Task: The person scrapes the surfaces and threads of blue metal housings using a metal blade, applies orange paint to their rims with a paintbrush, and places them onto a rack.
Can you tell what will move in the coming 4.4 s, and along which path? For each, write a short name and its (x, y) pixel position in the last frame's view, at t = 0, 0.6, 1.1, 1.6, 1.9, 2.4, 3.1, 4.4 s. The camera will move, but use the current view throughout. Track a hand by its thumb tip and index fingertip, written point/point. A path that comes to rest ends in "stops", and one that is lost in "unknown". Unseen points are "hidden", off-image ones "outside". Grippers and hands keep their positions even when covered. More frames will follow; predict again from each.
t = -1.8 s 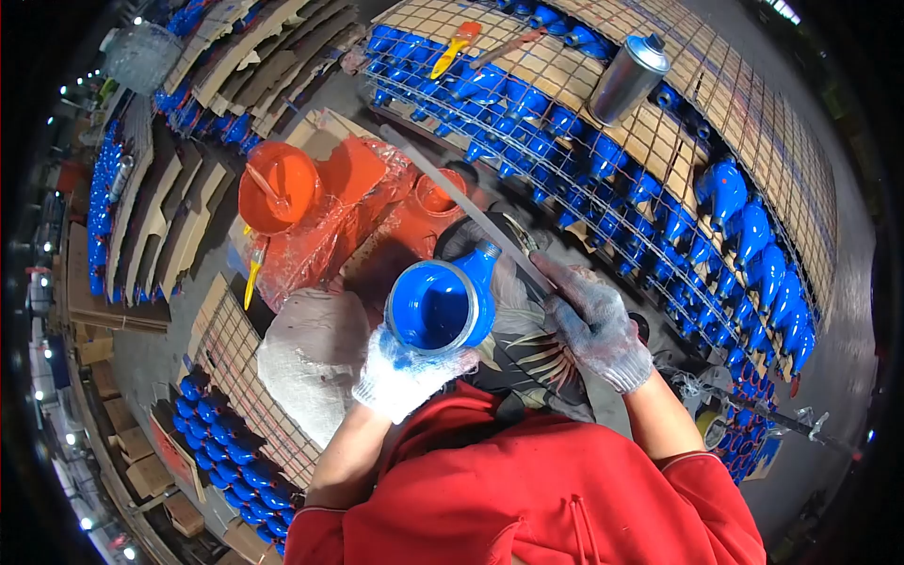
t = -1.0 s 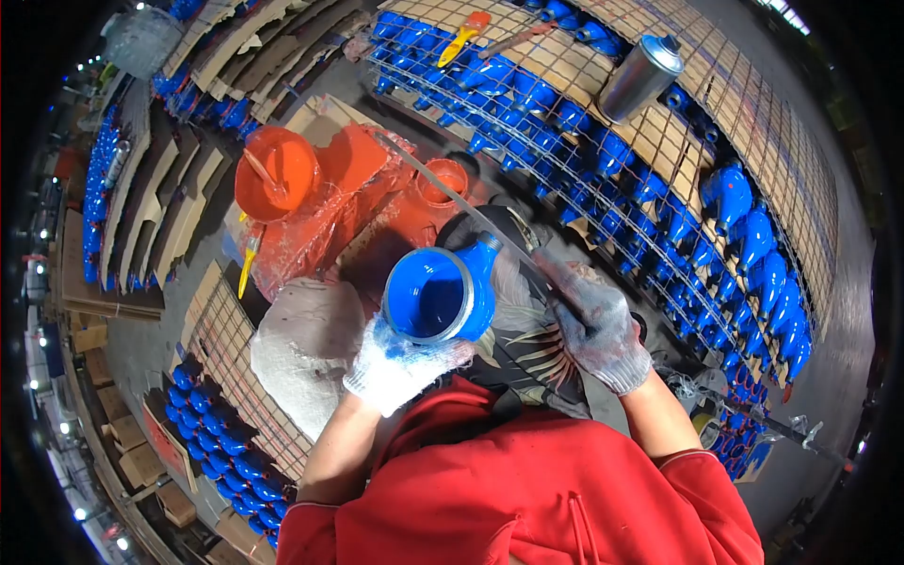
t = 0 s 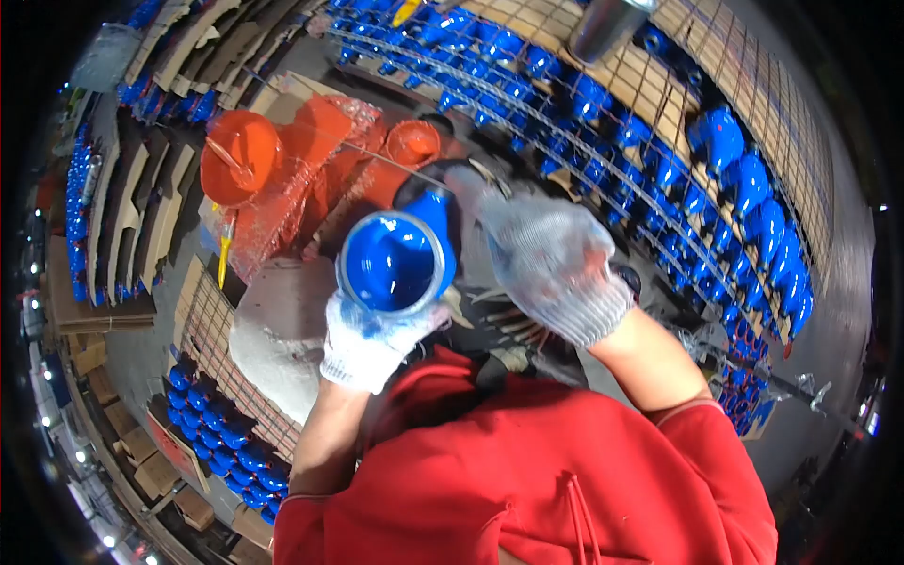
blue metal housing: (401, 257) (454, 285) (425, 272) (422, 270) (428, 273) (424, 272) (407, 303) (385, 263)
long metal blade: (395, 165) (449, 171) (481, 175) (433, 175) (407, 173) (408, 172) (468, 93) (382, 53)
left hand: (438, 313)/(399, 260) (474, 342)/(440, 279) (465, 334)/(429, 276) (462, 333)/(425, 271) (468, 337)/(424, 268) (459, 330)/(427, 279) (353, 357)/(431, 295) (333, 283)/(397, 290)
right hand: (499, 235)/(473, 182) (546, 274)/(523, 222) (552, 255)/(534, 205) (547, 266)/(520, 218) (523, 251)/(490, 189) (530, 253)/(492, 193) (537, 271)/(527, 213) (476, 195)/(455, 161)

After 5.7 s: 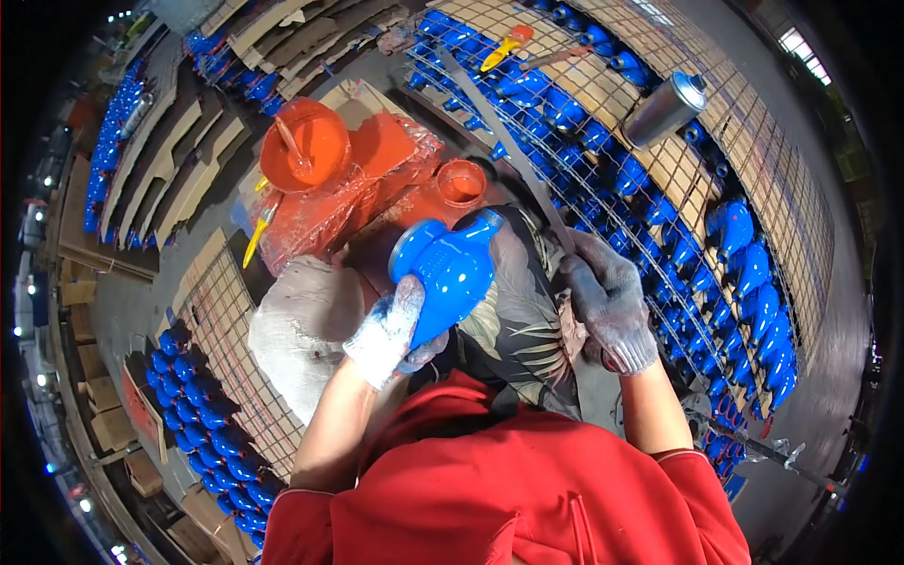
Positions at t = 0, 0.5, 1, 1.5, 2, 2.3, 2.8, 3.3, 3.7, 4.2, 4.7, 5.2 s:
blue metal housing: (445, 275) (455, 298) (475, 309) (482, 327) (473, 314) (446, 290) (446, 292) (449, 293) (453, 293) (466, 293) (472, 300) (474, 302)
long metal blade: (511, 147) (493, 110) (597, 104) (662, 95) (529, 100) (495, 176) (454, 187) (453, 199) (460, 199) (496, 172) (474, 200) (472, 204)
left hand: (403, 273)/(449, 305) (385, 276)/(452, 321) (333, 283)/(428, 301) (370, 336)/(423, 291) (465, 298)/(464, 234) (417, 244)/(430, 224) (422, 242)/(435, 228) (426, 247)/(436, 229) (435, 247)/(439, 229) (456, 268)/(446, 233) (462, 278)/(446, 238) (468, 279)/(451, 236)
right hand: (565, 262)/(556, 235) (523, 240)/(510, 225) (580, 276)/(563, 242) (588, 293)/(572, 246) (558, 256)/(540, 226) (574, 274)/(558, 246) (550, 287)/(537, 242) (556, 289)/(538, 244) (566, 291)/(545, 246) (573, 279)/(553, 232) (574, 303)/(558, 258) (576, 300)/(557, 253)

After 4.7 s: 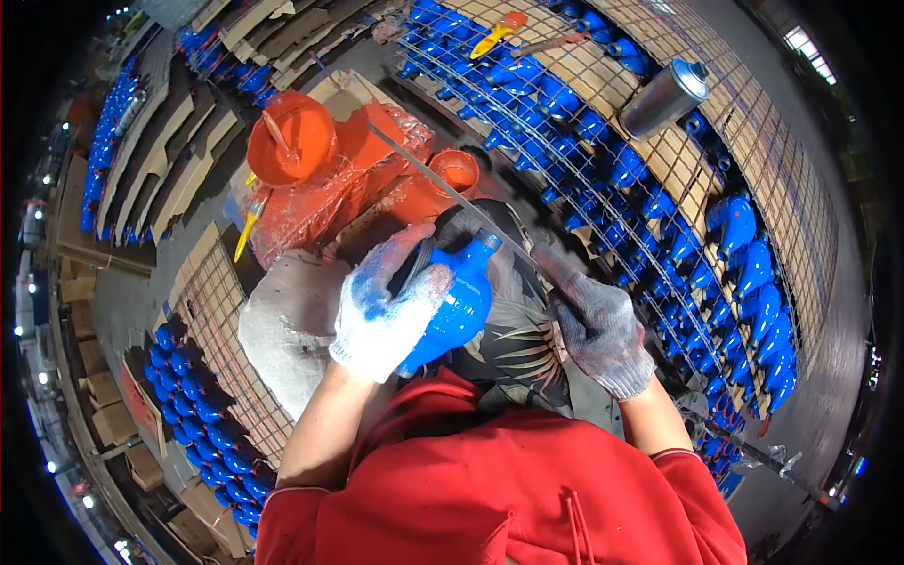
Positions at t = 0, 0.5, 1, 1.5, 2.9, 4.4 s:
blue metal housing: (452, 299) (454, 301) (466, 305) (446, 301) (440, 302) (421, 285)
long metal blade: (455, 194) (452, 198) (443, 201) (486, 170) (411, 185) (425, 186)
left hand: (440, 277)/(426, 234) (446, 277)/(430, 232) (455, 287)/(436, 239) (432, 288)/(417, 237) (418, 257)/(423, 233) (389, 230)/(418, 228)
right hand: (561, 303)/(543, 255) (563, 299)/(542, 250) (552, 287)/(525, 235) (569, 295)/(560, 244) (531, 286)/(503, 231) (528, 276)/(506, 232)

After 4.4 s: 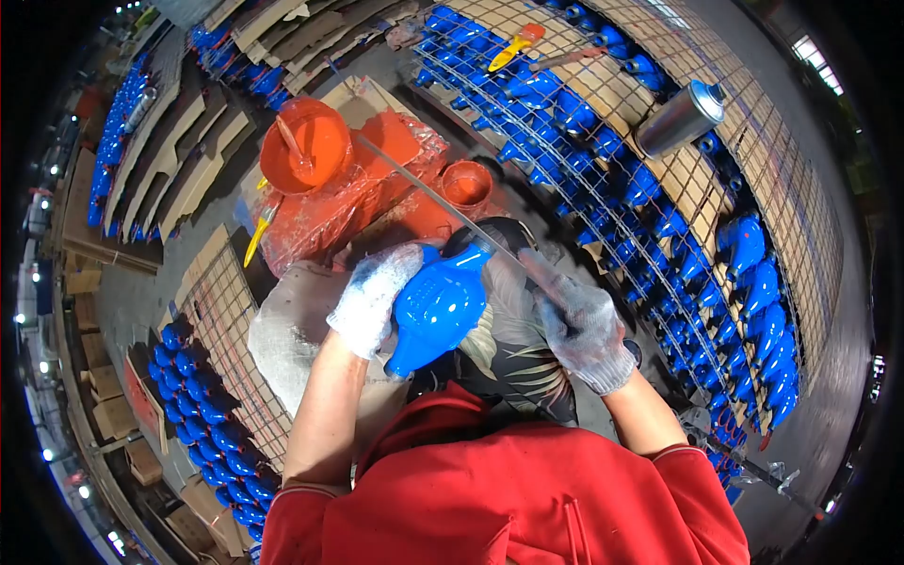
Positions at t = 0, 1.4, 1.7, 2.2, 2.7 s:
blue metal housing: (438, 304) (442, 342) (417, 354) (437, 314) (427, 338)
long metal blade: (445, 205) (480, 90) (470, 80) (483, 130) (409, 121)
left hand: (409, 249)/(436, 245) (449, 368)/(377, 257) (429, 395)/(354, 258) (363, 297)/(464, 328) (337, 309)/(423, 291)
right hand: (544, 298)/(525, 255) (484, 308)/(503, 226) (442, 312)/(466, 222) (485, 231)/(450, 203) (429, 232)/(409, 209)

